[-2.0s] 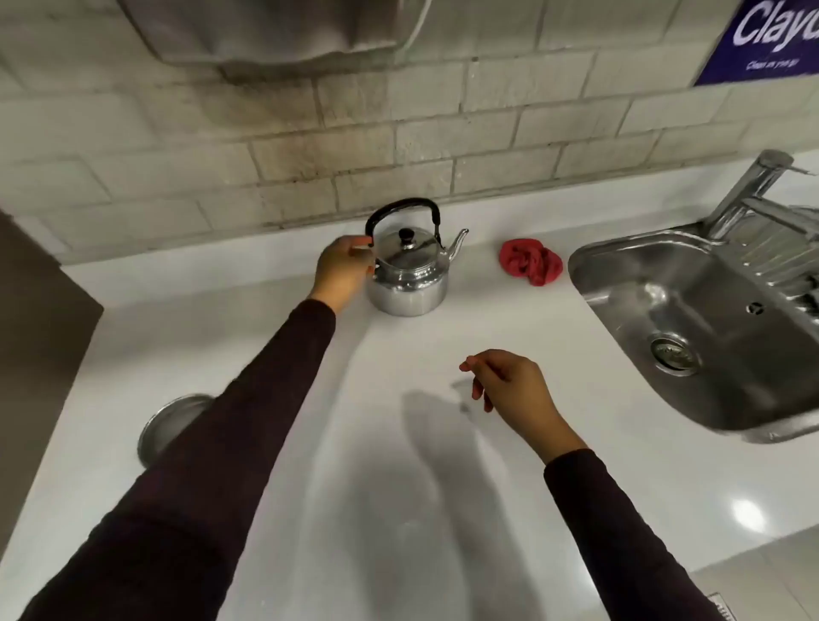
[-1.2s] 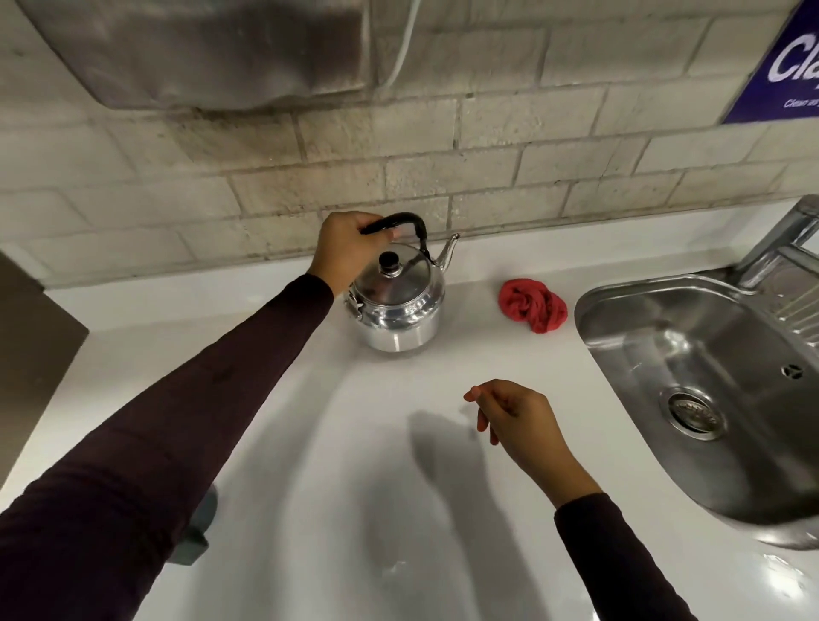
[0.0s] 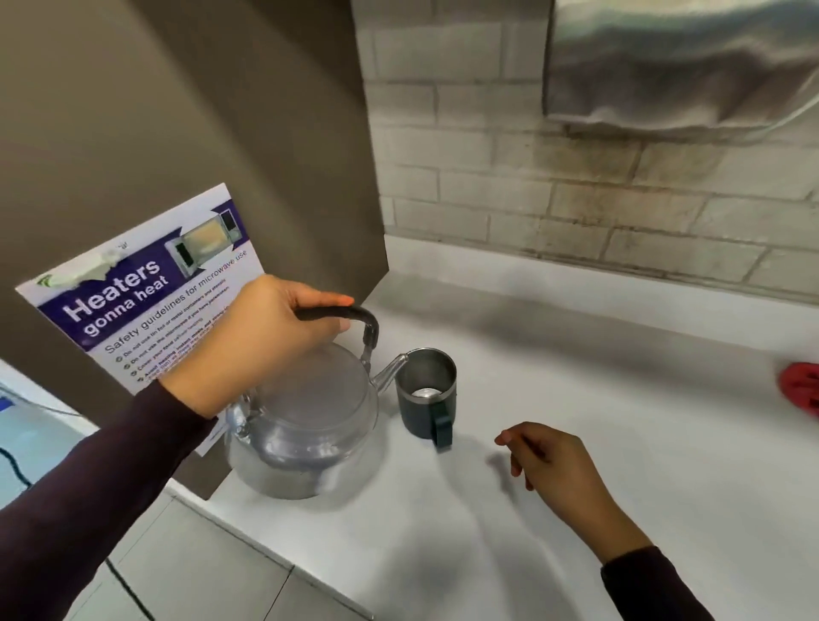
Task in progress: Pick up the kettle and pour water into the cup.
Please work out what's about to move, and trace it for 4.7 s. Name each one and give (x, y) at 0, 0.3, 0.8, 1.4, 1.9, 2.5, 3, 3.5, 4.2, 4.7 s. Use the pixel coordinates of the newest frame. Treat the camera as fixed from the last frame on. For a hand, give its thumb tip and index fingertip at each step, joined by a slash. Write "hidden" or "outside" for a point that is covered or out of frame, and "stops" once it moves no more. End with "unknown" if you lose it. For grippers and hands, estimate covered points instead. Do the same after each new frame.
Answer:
silver kettle with black handle: (302, 423) (290, 429) (270, 423) (240, 415) (227, 410) (218, 401) (219, 398) (228, 412) (262, 438) (472, 375)
left hand: (349, 320)/(361, 298) (359, 328)/(367, 313) (353, 321)/(364, 308) (338, 309)/(349, 301) (334, 304)/(346, 295) (335, 295)/(348, 286) (339, 289)/(349, 283) (315, 303)/(326, 294) (261, 351)/(254, 326) (502, 268)/(500, 246)
right hand: (506, 434)/(497, 451) (500, 439)/(491, 456) (502, 441)/(490, 458) (494, 438)/(484, 456) (489, 437)/(478, 453) (486, 434)/(476, 452) (485, 433)/(474, 450) (481, 432)/(471, 450) (477, 445)/(466, 461) (608, 461)/(591, 475)

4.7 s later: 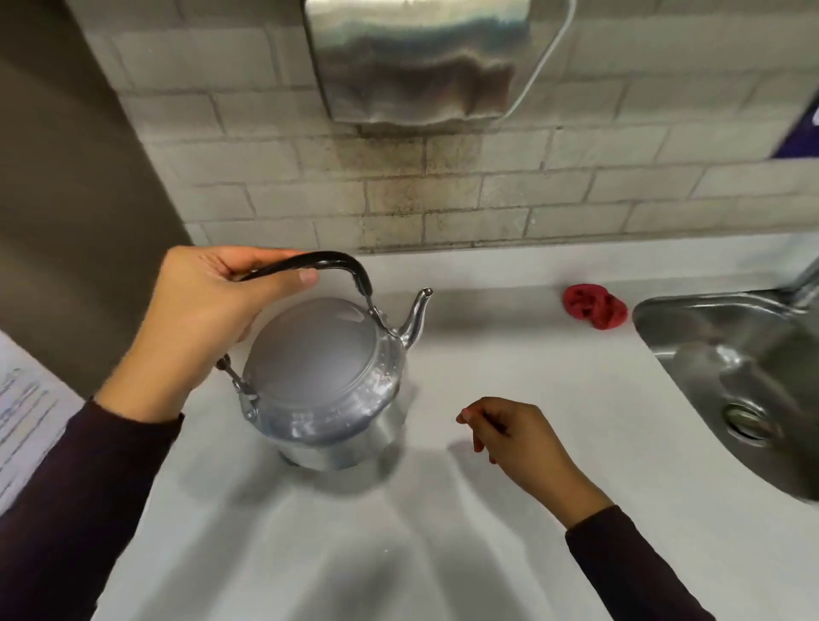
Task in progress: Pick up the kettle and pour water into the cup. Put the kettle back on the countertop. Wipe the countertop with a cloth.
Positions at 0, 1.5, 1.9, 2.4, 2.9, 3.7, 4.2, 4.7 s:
silver kettle with black handle: (322, 384) (490, 312) (495, 308) stops
dark green metal mug: (296, 416) (296, 416) (296, 416) (296, 416) (296, 416) (296, 416) (293, 413) (246, 407)
red cloth: (595, 306) (595, 306) (590, 294) (586, 303) (549, 362) (385, 462) (396, 459) (338, 370)
left hand: (317, 271)/(311, 250) (468, 250)/(470, 246) (468, 264)/(478, 258) (500, 345)/(519, 340) (479, 384)/(500, 380) (295, 454)/(306, 440) (310, 422)/(328, 440) (241, 428)/(247, 457)
right hand: (468, 412)/(459, 430) (565, 340)/(560, 352) (605, 311)/(598, 304) (606, 323)/(593, 312) (554, 394)/(551, 384) (424, 427)/(417, 413) (374, 478)/(370, 436) (332, 368)/(326, 357)

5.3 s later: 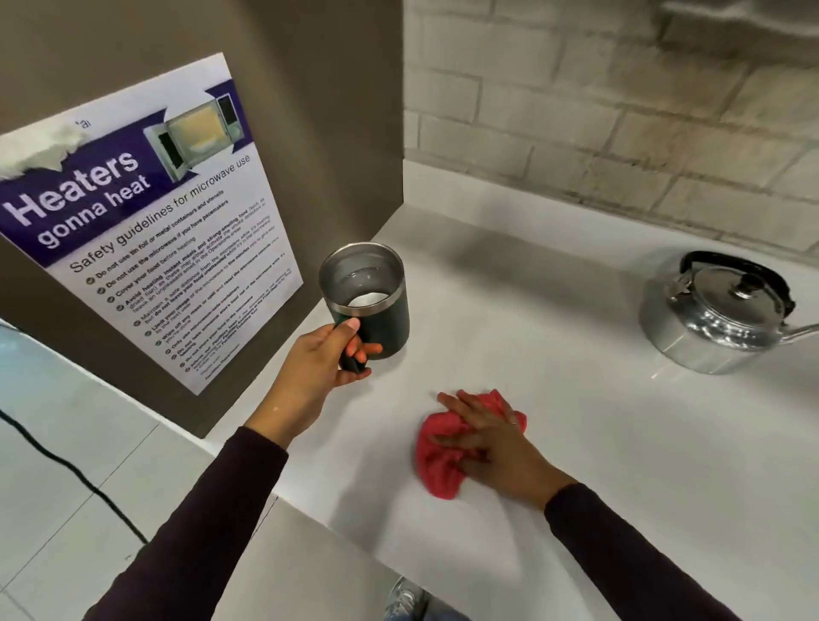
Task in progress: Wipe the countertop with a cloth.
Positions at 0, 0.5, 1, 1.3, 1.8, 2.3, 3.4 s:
dark green metal mug: (366, 300) (331, 313) (334, 313) (396, 337) (437, 352) (440, 363) (440, 363)
red cloth: (463, 442) (464, 308) (368, 427) (482, 448) (531, 460) (539, 485) outside
left hand: (350, 318)/(349, 352) (311, 330)/(305, 369) (313, 334)/(307, 372) (378, 356)/(375, 391) (433, 378)/(431, 410) (442, 387)/(443, 418) (740, 426)/(756, 459)
right hand: (453, 458)/(430, 439) (455, 303)/(453, 295) (367, 439)/(342, 438) (478, 461)/(454, 458) (518, 465)/(494, 452) (527, 481)/(504, 462) outside

